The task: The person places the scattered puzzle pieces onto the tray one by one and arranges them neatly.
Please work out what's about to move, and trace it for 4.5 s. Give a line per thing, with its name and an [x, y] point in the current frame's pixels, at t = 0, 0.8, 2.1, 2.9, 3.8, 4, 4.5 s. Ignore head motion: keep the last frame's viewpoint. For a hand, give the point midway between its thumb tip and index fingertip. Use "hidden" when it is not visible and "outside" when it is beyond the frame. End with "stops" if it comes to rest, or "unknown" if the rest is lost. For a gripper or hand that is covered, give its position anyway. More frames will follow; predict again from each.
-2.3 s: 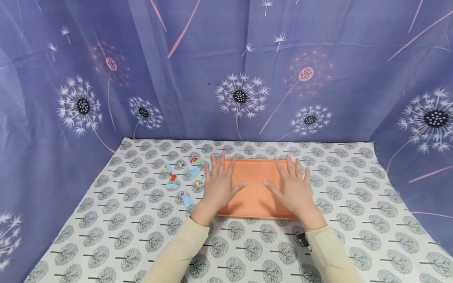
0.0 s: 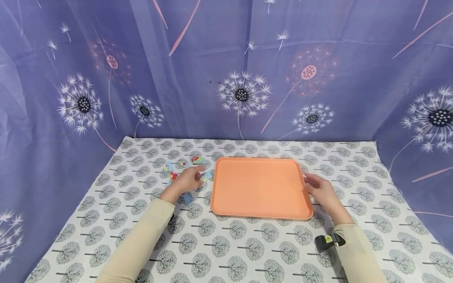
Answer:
blue puzzle piece with yellow end: [207, 177] [207, 176] [227, 166] [267, 164] [288, 165] [290, 168] [292, 171]
left hand: [206, 176] [208, 178] [230, 161] [268, 163] [289, 164] [290, 165] [290, 168]

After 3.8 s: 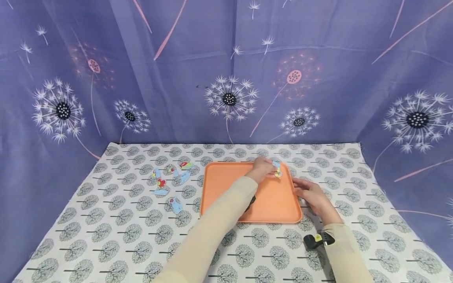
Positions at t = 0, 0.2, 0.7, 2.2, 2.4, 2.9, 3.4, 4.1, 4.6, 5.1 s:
left hand: [278, 167] [279, 168] [279, 171] [257, 160] [245, 158] [216, 149] [188, 152] [187, 161] [189, 166] [191, 164]

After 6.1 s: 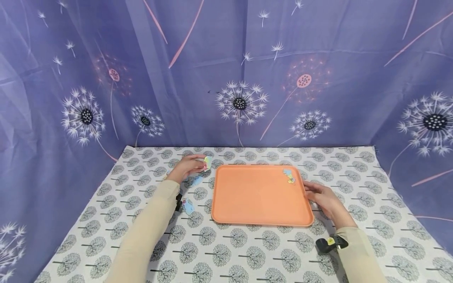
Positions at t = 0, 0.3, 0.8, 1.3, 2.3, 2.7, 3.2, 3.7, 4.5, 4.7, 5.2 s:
green and red puzzle piece: [207, 163] [218, 160] [241, 160] [262, 163] [277, 171] [276, 174] [277, 175] stops
left hand: [208, 160] [218, 158] [241, 158] [262, 162] [277, 170] [277, 174] [278, 175] [278, 175] [259, 165] [241, 161] [198, 160]

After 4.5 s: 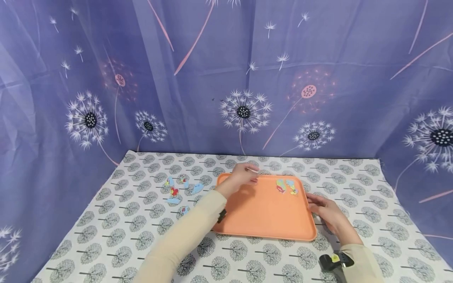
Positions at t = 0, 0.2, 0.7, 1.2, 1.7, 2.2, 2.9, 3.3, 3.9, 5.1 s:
blue puzzle piece with multicolored pattern: [185, 181] [185, 181] [185, 181] [185, 181] [182, 179] [183, 177] [197, 172] [216, 170] [240, 175] [268, 183]
left hand: [261, 174] [243, 169] [200, 167] [184, 177] [186, 181] [188, 179] [198, 167] [218, 165] [242, 169] [268, 180]

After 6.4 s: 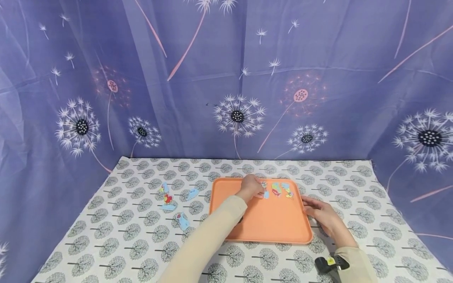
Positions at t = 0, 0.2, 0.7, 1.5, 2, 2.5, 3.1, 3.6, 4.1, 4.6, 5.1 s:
plain light blue puzzle piece: [193, 193] [193, 193] [193, 193] [193, 193] [193, 193] [194, 192] [194, 190] [206, 182] [229, 178] [245, 178] [255, 187]
left hand: [265, 189] [263, 186] [246, 177] [196, 180] [195, 188] [196, 193] [197, 187] [210, 178] [230, 176] [246, 176] [257, 184]

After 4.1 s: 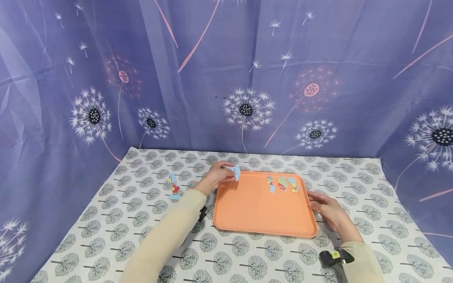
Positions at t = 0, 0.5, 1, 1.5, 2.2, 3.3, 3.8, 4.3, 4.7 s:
plain light blue puzzle piece: [236, 171] [252, 172] [262, 181] stops
left hand: [237, 170] [252, 171] [263, 179] [262, 180] [255, 175] [179, 169] [171, 174] [174, 178] [176, 174]

